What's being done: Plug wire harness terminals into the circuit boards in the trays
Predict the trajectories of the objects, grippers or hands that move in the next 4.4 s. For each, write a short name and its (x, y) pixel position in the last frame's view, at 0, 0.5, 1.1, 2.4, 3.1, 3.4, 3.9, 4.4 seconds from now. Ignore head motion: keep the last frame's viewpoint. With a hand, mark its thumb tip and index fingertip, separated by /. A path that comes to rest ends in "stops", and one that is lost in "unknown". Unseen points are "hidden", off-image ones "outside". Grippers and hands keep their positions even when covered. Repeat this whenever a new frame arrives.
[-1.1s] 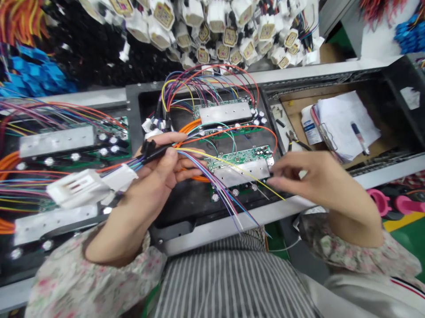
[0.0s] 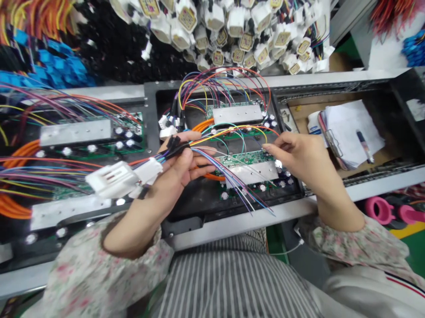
multicolored wire harness with flat white connectors: (163, 157) (163, 159) (160, 160) (168, 161) (175, 161) (175, 162) (173, 161) (168, 161)
left hand: (201, 149)/(200, 139) (199, 148)/(196, 138) (196, 146)/(196, 140) (197, 149)/(195, 140) (193, 152)/(195, 141) (195, 152)/(197, 142) (191, 152)/(194, 142) (192, 150)/(193, 142)
right hand: (263, 151)/(273, 157) (247, 153)/(245, 157) (246, 152)/(243, 157) (257, 150)/(256, 154) (229, 157)/(228, 161) (228, 158)/(227, 161) (222, 159)/(222, 164) (218, 163)/(223, 167)

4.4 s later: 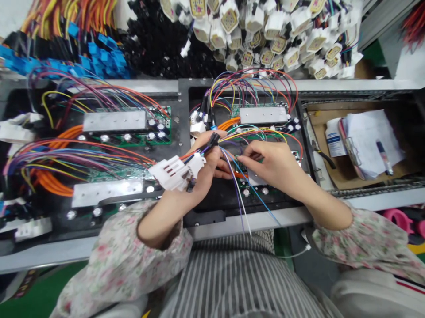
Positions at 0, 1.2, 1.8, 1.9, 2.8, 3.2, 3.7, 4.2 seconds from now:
multicolored wire harness with flat white connectors: (202, 154) (206, 149) (204, 149) (206, 149) (221, 174) (218, 173) (225, 137) (203, 187)
left hand: (227, 144)/(224, 137) (233, 139)/(226, 135) (235, 137)/(234, 147) (235, 137)/(236, 150) (223, 154)/(229, 140) (210, 154)/(222, 142) (208, 156)/(217, 145) (206, 155)/(217, 147)
right hand: (242, 160)/(246, 164) (288, 152)/(285, 158) (281, 156)/(279, 163) (278, 152)/(276, 155) (275, 153)/(274, 157) (268, 152)/(268, 156) (349, 75)/(345, 77) (345, 51)/(338, 47)

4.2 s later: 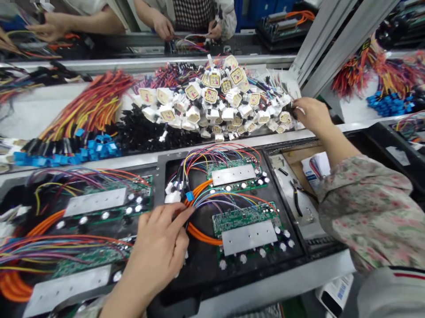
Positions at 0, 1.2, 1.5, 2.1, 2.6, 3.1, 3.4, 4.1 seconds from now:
wire harness with white and yellow plug: hidden (113, 272) (106, 271) (137, 254) (144, 256) (144, 241) stops
left hand: (181, 228)/(195, 212) (157, 268)/(172, 246) (149, 269)/(166, 237) (174, 245)/(173, 224) (172, 243)/(180, 222) (166, 234)/(174, 215) (165, 240)/(174, 221) (161, 234)/(172, 220)
right hand: (295, 111)/(289, 109) (261, 147)/(261, 142) (295, 125)/(290, 119) (278, 114)/(284, 107) (229, 243)/(234, 242) (218, 228)/(219, 234) (219, 228)/(220, 234) (212, 251)/(216, 256)

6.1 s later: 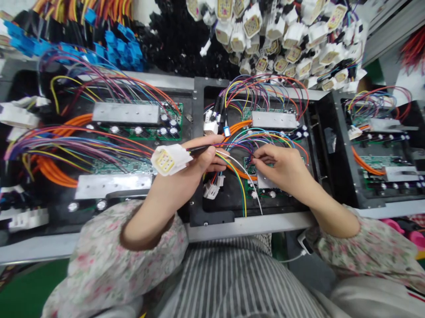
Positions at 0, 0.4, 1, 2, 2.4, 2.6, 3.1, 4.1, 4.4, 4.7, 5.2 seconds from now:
wire harness with white and yellow plug: (198, 152) (196, 151) (199, 148) (202, 148) (214, 154) (214, 155) (213, 153) (237, 177) (235, 173) (230, 165) (198, 202)
left hand: (219, 146)/(223, 139) (222, 147)/(225, 141) (228, 146)/(229, 135) (219, 148)/(223, 136) (224, 155)/(230, 143) (224, 155)/(230, 143) (222, 155)/(227, 142) (224, 174)/(229, 157) (230, 177)/(227, 159) (220, 174)/(224, 174) (200, 176)/(197, 167)
right hand: (255, 160)/(254, 164) (263, 176)/(258, 171) (273, 157)/(271, 159) (257, 164)/(258, 169) (249, 162)/(249, 166) (249, 162)/(249, 166) (251, 163)/(247, 166) (251, 160)/(250, 164) (250, 159)/(247, 163) (260, 163)/(261, 165) (246, 44)/(256, 62)

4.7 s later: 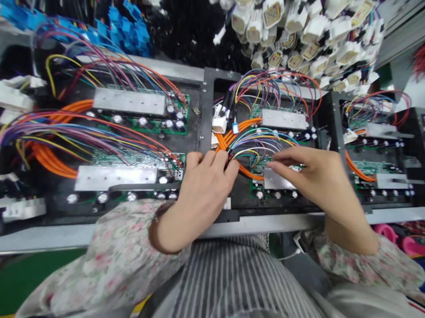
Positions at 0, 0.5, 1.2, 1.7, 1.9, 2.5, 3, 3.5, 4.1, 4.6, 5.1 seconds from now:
wire harness with white and yellow plug: (231, 162) (224, 201) stops
pink and purple wire harness with black connectors: hidden hidden (160, 4) hidden (168, 149) (237, 140) (234, 135) (236, 137) (234, 132) (240, 134) (235, 138)
left hand: (226, 172)/(230, 172) (207, 173)/(203, 164) (169, 163)/(165, 163) unknown
right hand: (269, 163)/(269, 166) (286, 33)/(287, 56) outside unknown

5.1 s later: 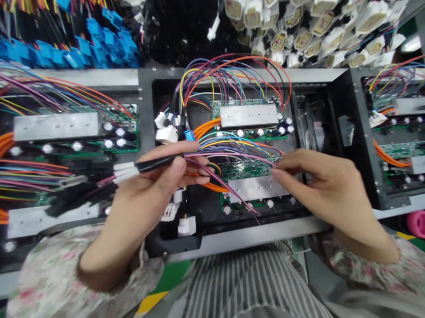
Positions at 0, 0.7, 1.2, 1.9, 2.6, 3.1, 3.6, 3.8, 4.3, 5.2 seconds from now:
pink and purple wire harness with black connectors: (157, 163) (154, 165) (158, 165) (161, 167) (164, 165) (168, 162) (198, 190) (199, 191) (194, 164) (194, 163)
left hand: (187, 157)/(200, 148) (183, 160)/(196, 148) (186, 157)/(201, 147) (194, 155)/(206, 150) (191, 155)/(200, 146) (189, 154)/(202, 147) (191, 179)/(209, 158) (183, 183)/(202, 156) (188, 181)/(201, 154) (191, 179)/(201, 154)
right hand: (272, 175)/(269, 179) (260, 170)/(259, 176) (263, 171)/(260, 175) (256, 176)/(260, 179) (251, 168)/(246, 171) (246, 166)/(239, 170) (251, 169)/(247, 174) (245, 165)/(241, 172) (243, 167)/(241, 175) (244, 167)/(236, 169)

